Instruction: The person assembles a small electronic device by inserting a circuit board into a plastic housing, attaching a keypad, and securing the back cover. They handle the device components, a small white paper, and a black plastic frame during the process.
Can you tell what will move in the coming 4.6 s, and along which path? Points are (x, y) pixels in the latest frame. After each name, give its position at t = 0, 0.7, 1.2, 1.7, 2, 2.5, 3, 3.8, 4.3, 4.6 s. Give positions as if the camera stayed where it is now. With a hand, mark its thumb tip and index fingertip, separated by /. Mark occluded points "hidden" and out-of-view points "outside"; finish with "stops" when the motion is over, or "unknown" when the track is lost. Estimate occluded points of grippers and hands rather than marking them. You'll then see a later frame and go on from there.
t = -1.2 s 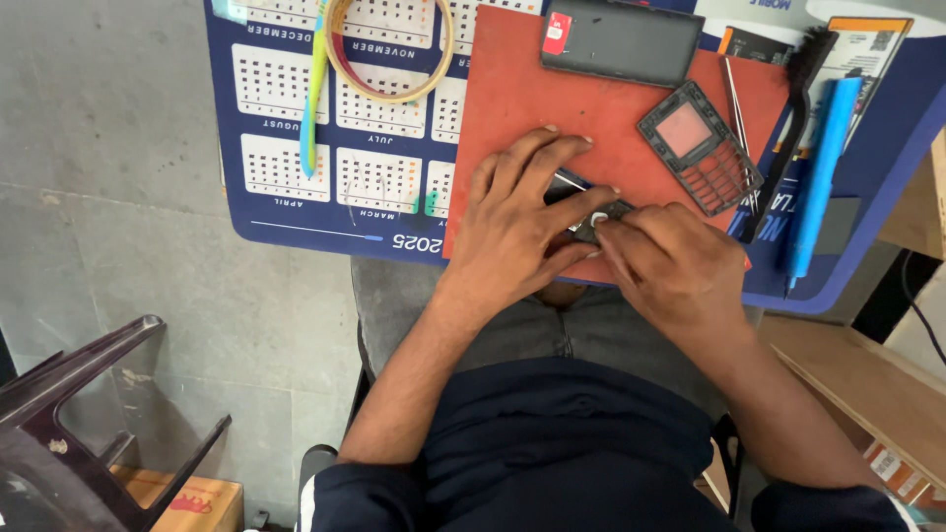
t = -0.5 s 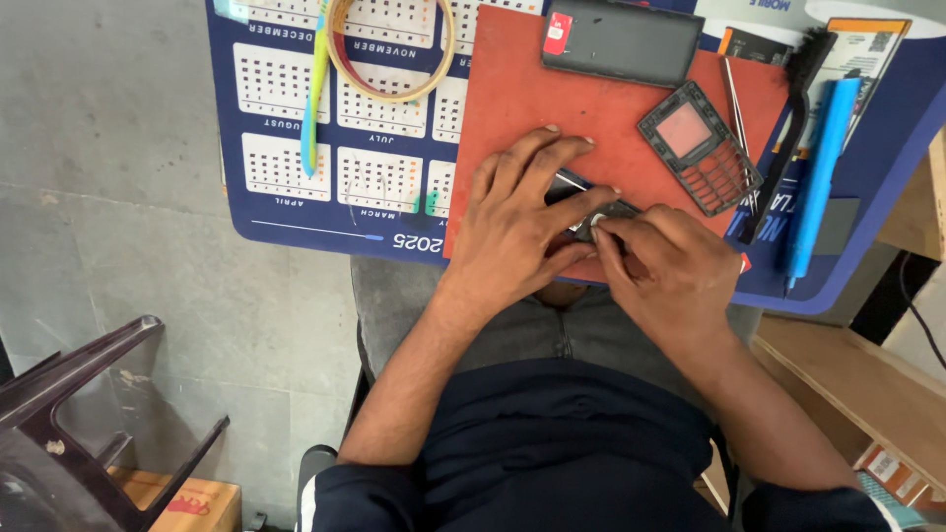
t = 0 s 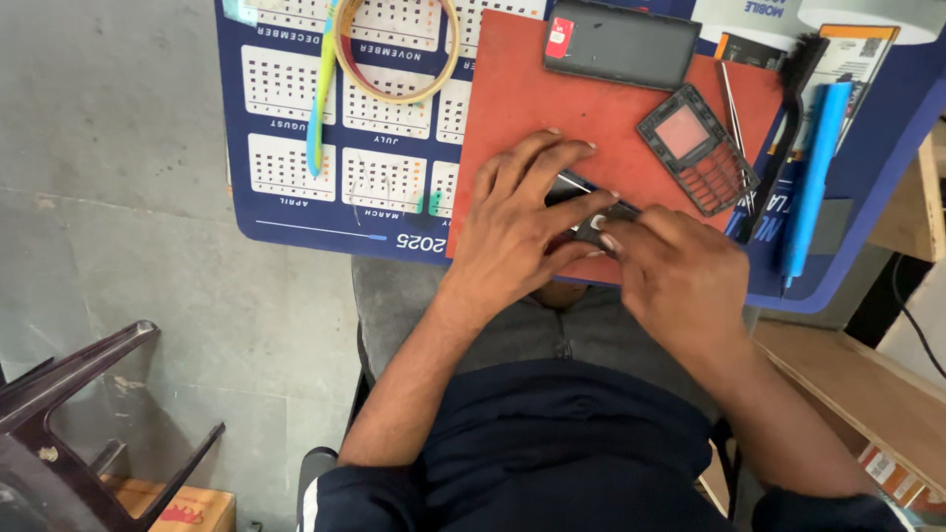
rubber phone keypad, black front and white back: (609, 220) (616, 223) (613, 221) (649, 225) (665, 227) (651, 233) (667, 230) stops
left hand: (591, 255)/(608, 200) (586, 249)/(607, 206) (578, 240)/(618, 181) (629, 239)/(647, 173) (650, 224)/(653, 200) (647, 221)/(647, 206) (646, 222)/(646, 216) (644, 227)/(649, 219) (638, 218)/(658, 208) (634, 219)/(659, 205)
right hand: (608, 240)/(607, 231) (595, 252)/(594, 228) (596, 244)/(606, 221) (681, 206)/(678, 198) (692, 214)/(681, 207) (660, 234)/(667, 204) (671, 230)/(664, 211) (668, 235)/(699, 194) (659, 230)/(681, 217) (658, 226)/(681, 211)

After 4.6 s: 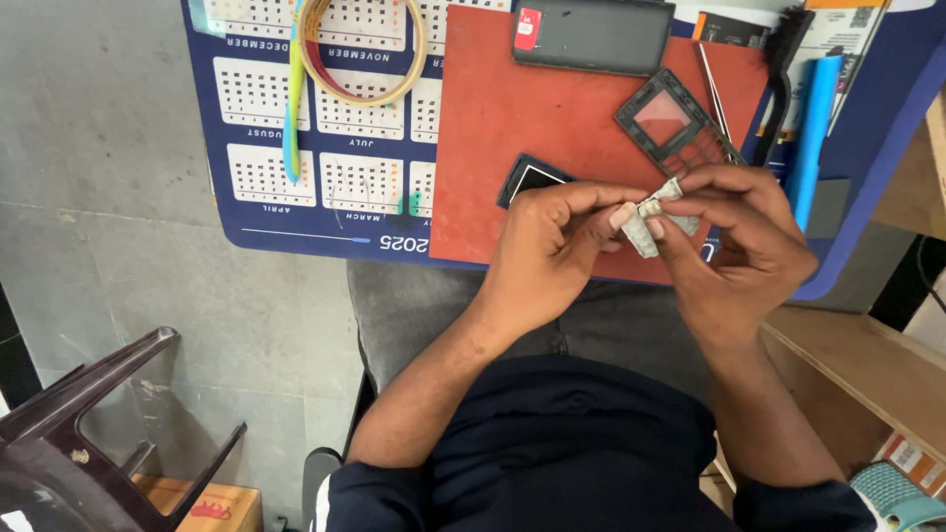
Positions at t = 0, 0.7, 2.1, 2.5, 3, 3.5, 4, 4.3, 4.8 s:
rubber phone keypad, black front and white back: (652, 219) (654, 226) (636, 234) (635, 235) (639, 236) stops
left hand: (622, 210)/(647, 194) (627, 226)/(648, 195) (633, 208)/(640, 213) (632, 208)/(639, 210) (628, 209)/(643, 206) (641, 227)/(647, 206) (633, 224)/(642, 204) (628, 225)/(645, 198) (632, 224)/(644, 208)
right hand: (649, 215)/(671, 199) (657, 216)/(686, 159) (645, 228)/(660, 196) (643, 232)/(662, 207) (639, 231)/(667, 208) (661, 232)/(691, 198) (654, 229)/(671, 189) (652, 227)/(676, 178) (659, 228)/(675, 182)

